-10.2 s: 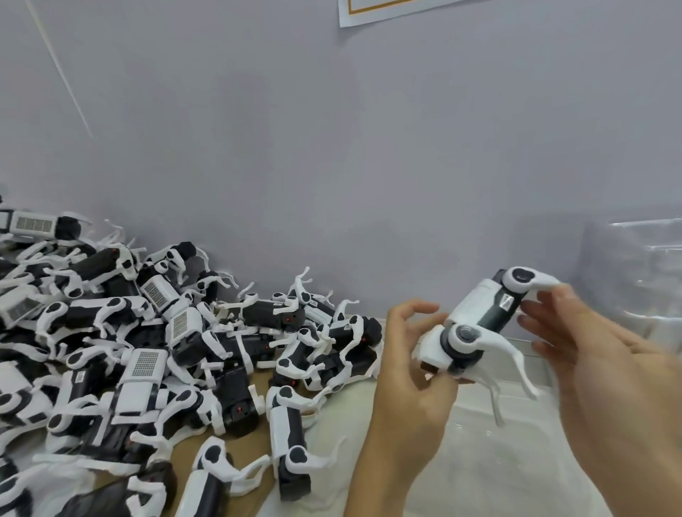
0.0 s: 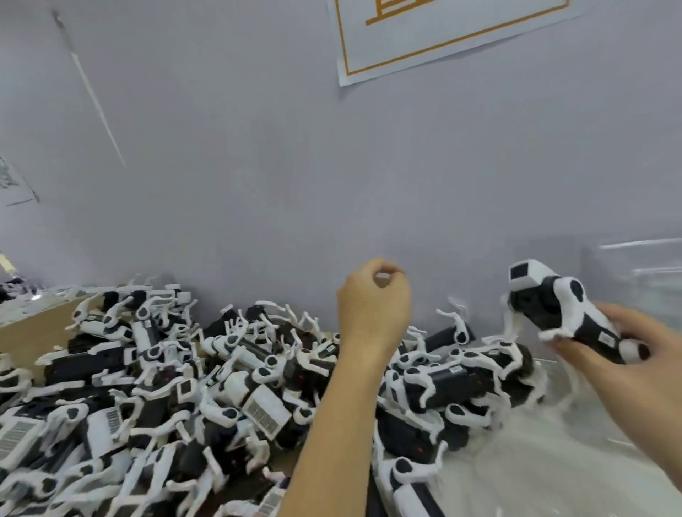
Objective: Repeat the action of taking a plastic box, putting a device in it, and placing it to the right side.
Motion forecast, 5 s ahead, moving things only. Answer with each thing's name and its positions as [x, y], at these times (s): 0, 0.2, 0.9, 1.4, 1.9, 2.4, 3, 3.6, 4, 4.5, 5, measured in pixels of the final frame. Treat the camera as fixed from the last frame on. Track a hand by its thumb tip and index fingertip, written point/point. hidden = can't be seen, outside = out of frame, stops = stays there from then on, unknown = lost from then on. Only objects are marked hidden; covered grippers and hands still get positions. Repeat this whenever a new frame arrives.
black and white robot dog: [570, 314] [589, 313] [588, 369] [608, 433] [586, 450] [597, 470] [602, 471] [607, 476] [605, 481] [599, 495] [599, 498]
clear plastic tray: [543, 464] [543, 464] [543, 464] [543, 464] [543, 464] [543, 464] outside outside outside outside outside
left hand: [393, 276]/[412, 274] [453, 372]/[486, 370] [530, 446]/[502, 422] [520, 437]/[512, 405] [524, 445]/[545, 406] [541, 463]/[552, 411] [541, 423]/[560, 415] [542, 422]/[547, 414] [539, 434]/[540, 417] [530, 456]/[531, 426] [530, 455]/[533, 427]
right hand: [554, 343]/[565, 303] [558, 334]/[581, 307] [573, 403]/[584, 377] [609, 468]/[594, 424] [595, 488]/[591, 451] [608, 503]/[583, 452] [603, 498]/[584, 448] [615, 509]/[595, 472] [615, 502]/[584, 450] [606, 507]/[572, 452] [613, 510]/[588, 463]

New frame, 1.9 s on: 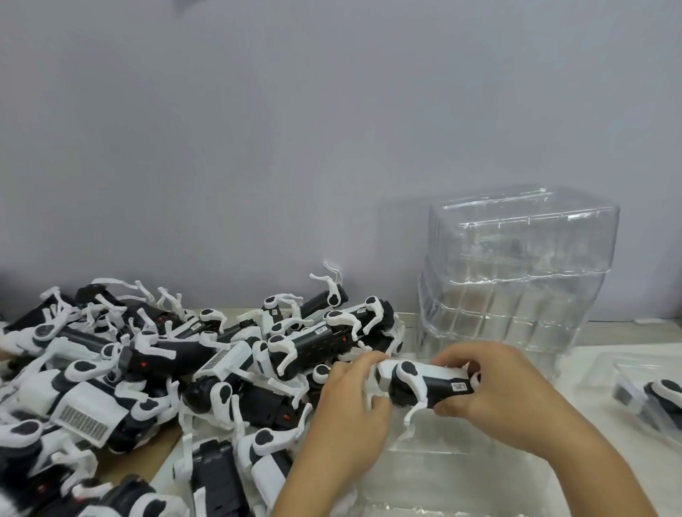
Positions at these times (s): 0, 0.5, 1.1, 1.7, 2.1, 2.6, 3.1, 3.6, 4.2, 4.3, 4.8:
black and white robot dog: [426, 385] [434, 400] [438, 399] [441, 403] [440, 407] [435, 420] [435, 422] [438, 421] [447, 421] [447, 421] [439, 418]
clear plastic tray: [448, 450] [448, 450] [476, 479] [460, 474] [457, 471] [453, 471] [443, 469] [452, 471] [457, 468] [457, 466] [461, 464]
left hand: [380, 391]/[398, 352] [392, 403]/[404, 356] [394, 368]/[408, 358] [394, 367]/[399, 359] [393, 378]/[394, 362] [386, 399]/[388, 372] [386, 398]/[388, 373] [427, 401]/[412, 396] [427, 406]/[411, 403] [428, 408]/[412, 402] [381, 372]/[388, 355]
right hand: [431, 415]/[429, 385] [440, 425]/[424, 387] [437, 422]/[426, 383] [445, 428]/[432, 401] [446, 423]/[427, 384] [439, 428]/[418, 388] [444, 429]/[429, 395] [446, 428]/[432, 395] [479, 411]/[481, 402] [479, 412]/[481, 403] [394, 424]/[391, 395]

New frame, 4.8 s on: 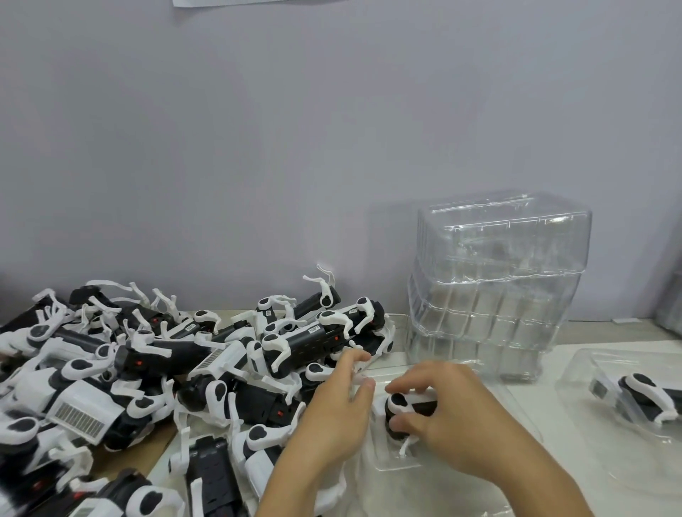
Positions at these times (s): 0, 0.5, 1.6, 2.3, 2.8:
black and white robot dog: [426, 411] [426, 412] [443, 416] [439, 321] [313, 263]
clear plastic tray: [442, 446] [439, 445] [443, 442] [478, 333] [308, 279]
left hand: [372, 369]/[379, 353] [371, 373]/[387, 357] [475, 481]/[442, 392] [482, 410]/[448, 319] [284, 282]/[309, 263]
right hand: [383, 418]/[381, 390] [387, 414]/[387, 390] [459, 361]/[463, 371] [558, 273]/[541, 271] [540, 276]/[513, 260]

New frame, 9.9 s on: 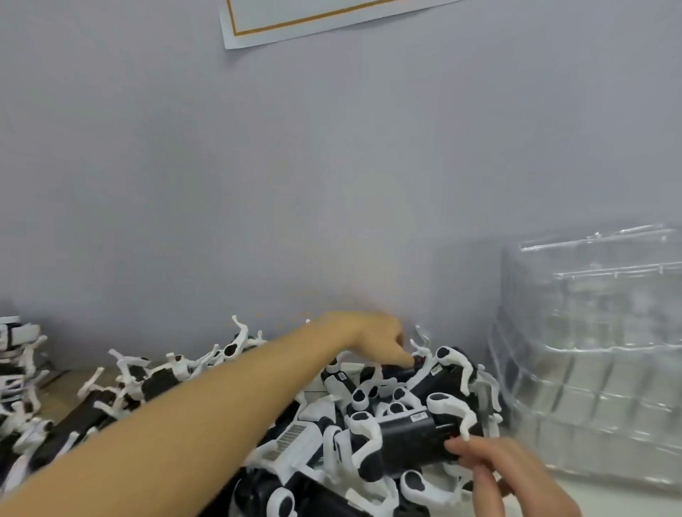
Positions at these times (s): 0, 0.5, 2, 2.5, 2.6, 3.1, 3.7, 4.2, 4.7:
clear plastic tray: hidden hidden hidden outside outside [462, 393] [545, 385] outside outside
clear plastic tray: hidden hidden outside [659, 435] [647, 427] outside outside stops
black and white robot dog: [408, 442] [401, 468] outside outside outside hidden hidden [430, 484] [409, 456]
left hand: [410, 360]/[389, 363] [410, 408]/[412, 398] [546, 371]/[579, 378] [642, 450]/[623, 463] [645, 458]/[625, 456] [344, 405]/[351, 406] [412, 399]/[412, 419] [489, 489]/[488, 454] [446, 430]/[456, 400]
right hand: [477, 470]/[435, 452] [465, 479]/[437, 472] outside outside outside outside outside/[640, 329] outside outside

